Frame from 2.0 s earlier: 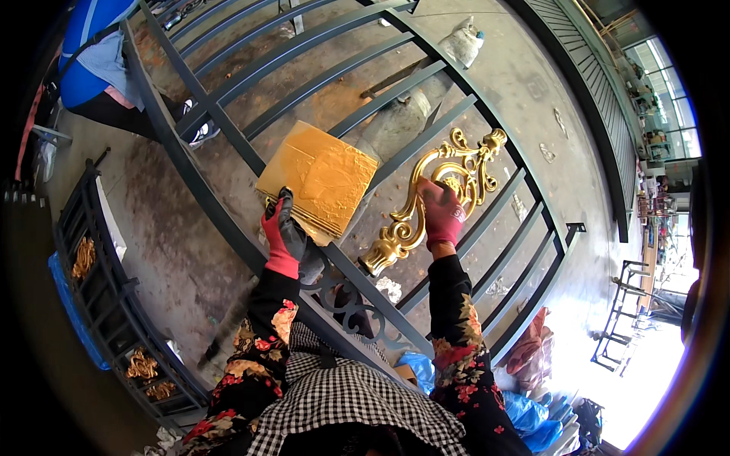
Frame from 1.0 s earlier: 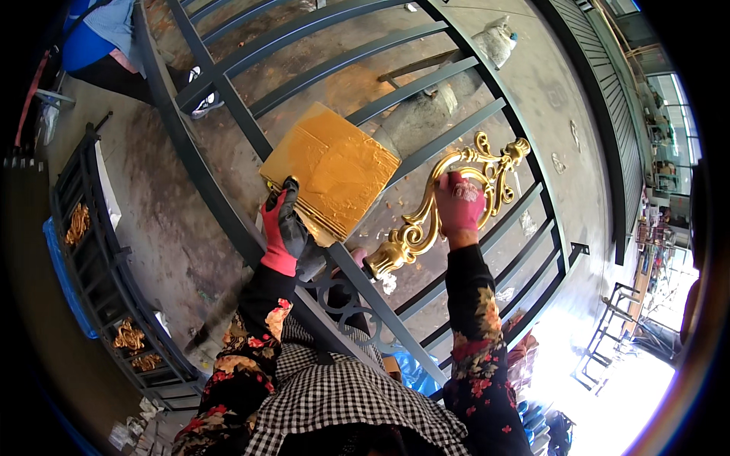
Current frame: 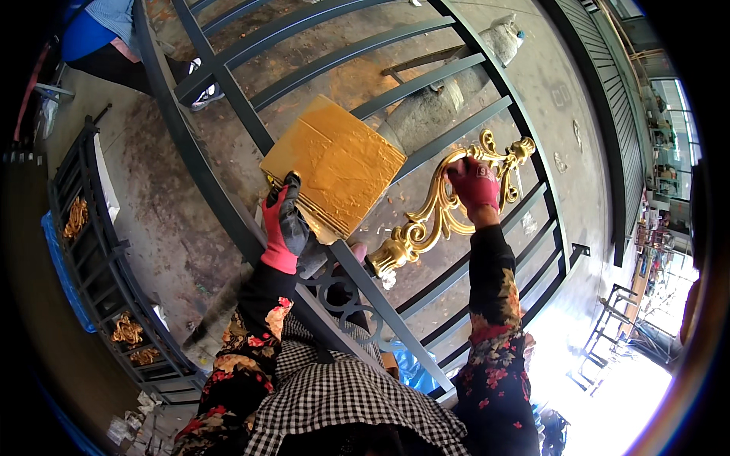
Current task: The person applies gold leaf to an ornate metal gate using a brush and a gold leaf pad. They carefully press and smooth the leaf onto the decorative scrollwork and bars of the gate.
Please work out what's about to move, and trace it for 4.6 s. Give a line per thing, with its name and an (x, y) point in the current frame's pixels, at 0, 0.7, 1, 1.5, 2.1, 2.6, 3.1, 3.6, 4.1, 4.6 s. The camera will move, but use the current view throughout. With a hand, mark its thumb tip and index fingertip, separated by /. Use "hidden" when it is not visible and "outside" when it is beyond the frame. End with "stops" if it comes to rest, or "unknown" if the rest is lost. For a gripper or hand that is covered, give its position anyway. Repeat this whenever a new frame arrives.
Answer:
small paint brush: (460, 166) (452, 164) (449, 163) (451, 165) (431, 172) (452, 160) (418, 214) (410, 217) hidden hidden
left hand: (294, 184)/(298, 175) (302, 183)/(304, 173) (301, 181)/(304, 172) (301, 184)/(304, 174) (302, 182)/(305, 172) (302, 183)/(305, 173) (299, 181)/(305, 173) (300, 179)/(305, 172) (301, 177)/(307, 171) (308, 177)/(312, 170)
right hand: (449, 172)/(456, 172) (438, 181)/(443, 176) (447, 163)/(456, 162) (449, 164)/(452, 160) (442, 185)/(439, 182) (457, 161)/(453, 156) (432, 216)/(424, 209) (421, 219)/(417, 213) (412, 231)/(411, 226) (413, 240)/(415, 233)

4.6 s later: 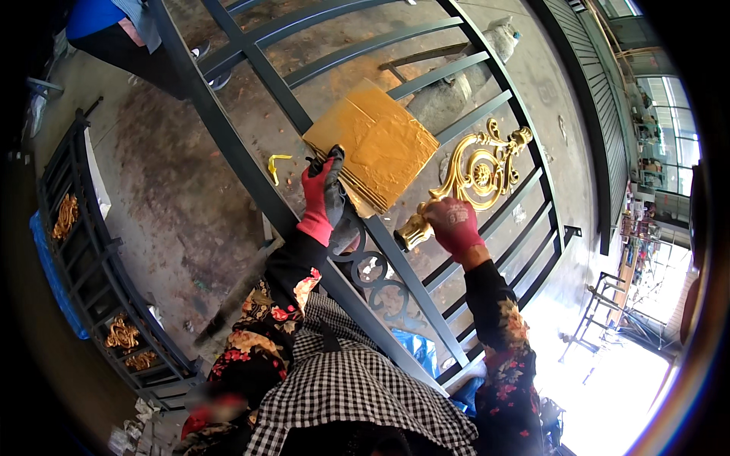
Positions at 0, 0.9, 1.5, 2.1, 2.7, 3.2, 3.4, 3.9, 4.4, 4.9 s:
gold-coated cardboard pad: (371, 145) (370, 144) (369, 144) (369, 144) (355, 139) (357, 139) (363, 135) (368, 142) (363, 141) (346, 137)
small paint brush: hidden hidden (405, 232) (416, 248) (413, 239) (408, 212) (415, 210) (433, 203) (429, 233) (431, 225)
left hand: (336, 155)/(339, 149) (336, 151)/(339, 148) (338, 152)/(340, 147) (333, 149)/(335, 145) (322, 144)/(323, 135) (323, 144)/(323, 136) (330, 146)/(329, 141) (333, 146)/(334, 143) (329, 145)/(329, 136) (313, 141)/(316, 133)
right hand: (429, 216)/(431, 210) (408, 215)/(414, 213) (422, 243)/(419, 240) (418, 254)/(423, 245) (413, 241)/(422, 236) (416, 210)/(419, 211) (416, 207)/(423, 209) (428, 210)/(434, 213) (421, 238)/(429, 233) (428, 227)/(436, 225)

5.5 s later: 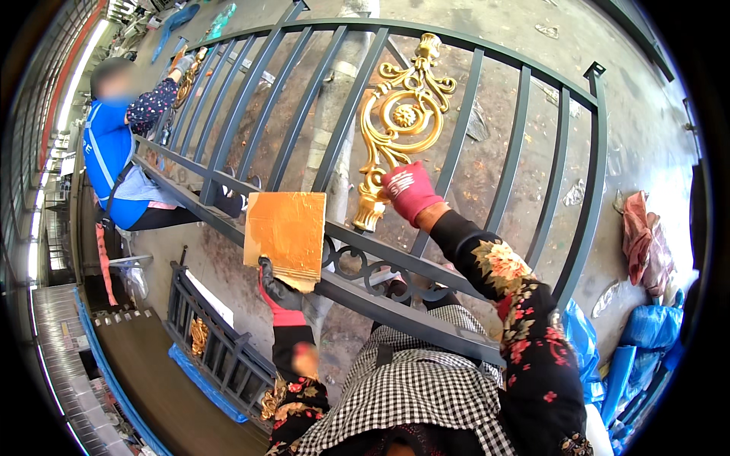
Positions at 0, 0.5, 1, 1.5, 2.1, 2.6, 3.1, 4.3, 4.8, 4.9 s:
gold-coated cardboard pad: (285, 236) (302, 256) (311, 259) (315, 245) (364, 304) (388, 325) (392, 320) (275, 290) (271, 301) (273, 300)
small paint brush: (384, 189) (403, 156) (428, 106) (546, 196) (385, 292) (412, 324) (399, 317) (377, 264) (375, 270) (366, 269)
left hand: (264, 260)/(270, 247) (280, 280)/(285, 266) (289, 283)/(294, 267) (288, 270)/(294, 254) (337, 317)/(338, 307) (366, 340)/(370, 331) (372, 339)/(371, 329) (258, 313)/(261, 304) (260, 324)/(262, 315) (259, 323)/(263, 314)
right hand: (387, 185)/(392, 182) (409, 149)/(415, 148) (428, 113)/(432, 103) (551, 202)/(544, 188) (384, 306)/(383, 300) (410, 329)/(408, 325) (401, 329)/(398, 324) (380, 269)/(387, 262) (376, 277)/(379, 268) (368, 273)/(370, 264)

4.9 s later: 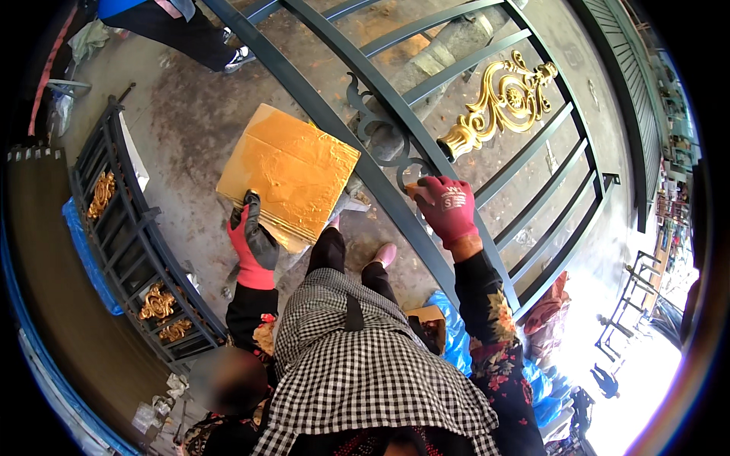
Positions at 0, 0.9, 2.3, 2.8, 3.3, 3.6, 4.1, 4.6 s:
gold-coated cardboard pad: (287, 174) (284, 182) (286, 161) (292, 143) (299, 137) stops
small paint brush: (419, 192) (433, 219) (438, 202) (452, 226) (454, 223) (453, 225) (454, 230) (452, 237)
left hand: (252, 199)/(258, 188) (247, 206)/(250, 193) (247, 187)/(251, 176) (254, 169)/(255, 155) (257, 164)/(259, 149) unknown
right hand: (419, 196)/(425, 189) (436, 225)/(435, 220) (439, 206)/(451, 212) (445, 226)/(459, 231) (450, 224)/(463, 233) (451, 226)/(464, 237) (455, 226)/(466, 238) (448, 241)/(461, 244)

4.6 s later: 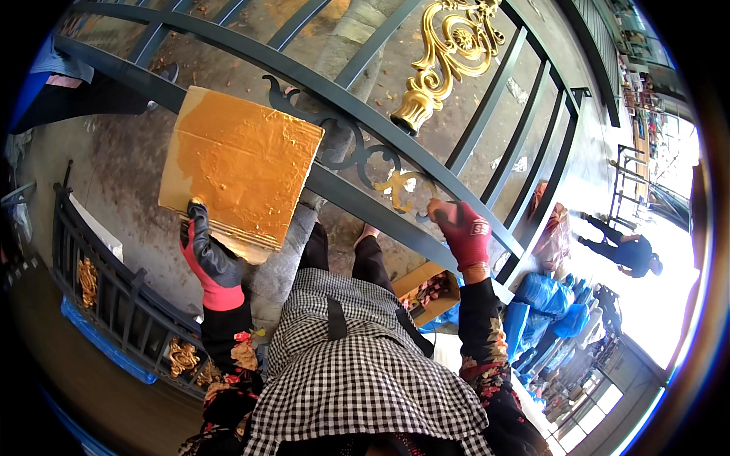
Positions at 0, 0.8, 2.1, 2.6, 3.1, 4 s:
gold-coated cardboard pad: (242, 170) (262, 189) (334, 218) (297, 217) (288, 215) (275, 222)
small paint brush: (438, 210) (434, 217) (435, 212) (437, 215) (409, 204) (398, 201)
left hand: (211, 220)/(205, 199) (231, 239)/(223, 219) (311, 253)/(308, 241) (269, 257)/(264, 240) (261, 259)/(257, 242) (248, 263)/(248, 246)
right hand: (435, 217)/(449, 214) (436, 220)/(440, 213) (438, 224)/(442, 208) (435, 219)/(438, 211) (416, 210)/(412, 202) (404, 200)/(399, 194)

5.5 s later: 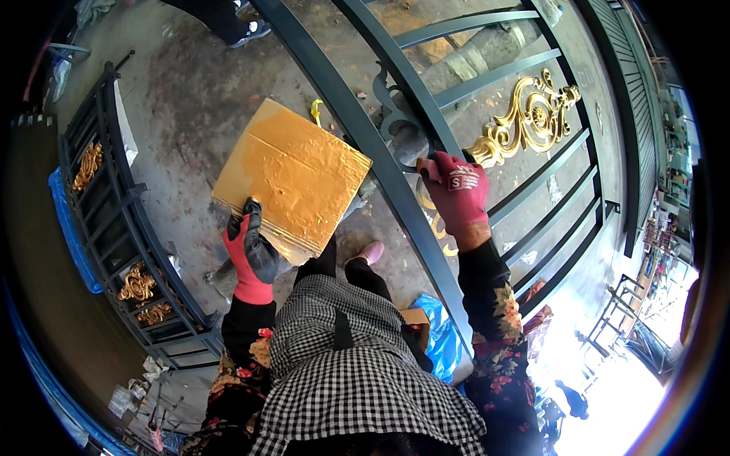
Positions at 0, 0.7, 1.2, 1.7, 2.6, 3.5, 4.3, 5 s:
gold-coated cardboard pad: (292, 178) (293, 178) (296, 178) (300, 173) (296, 158) (331, 140) (322, 138) (340, 159)
small paint brush: (427, 166) (423, 182) (433, 188) (434, 170) (447, 187) (446, 205) (471, 212) (376, 158)
left hand: (255, 211)/(257, 196) (255, 209)/(257, 194) (258, 206)/(263, 194) (262, 205)/(265, 190) (257, 188)/(260, 174) (281, 166)/(285, 152) (277, 164)/(281, 155) (307, 180)/(312, 173)
right hand: (429, 168)/(435, 169) (425, 186)/(435, 185) (432, 188)/(444, 189) (438, 171)/(449, 180) (442, 186)/(457, 193) (440, 199)/(455, 207) (462, 212)/(474, 215) (373, 171)/(384, 164)

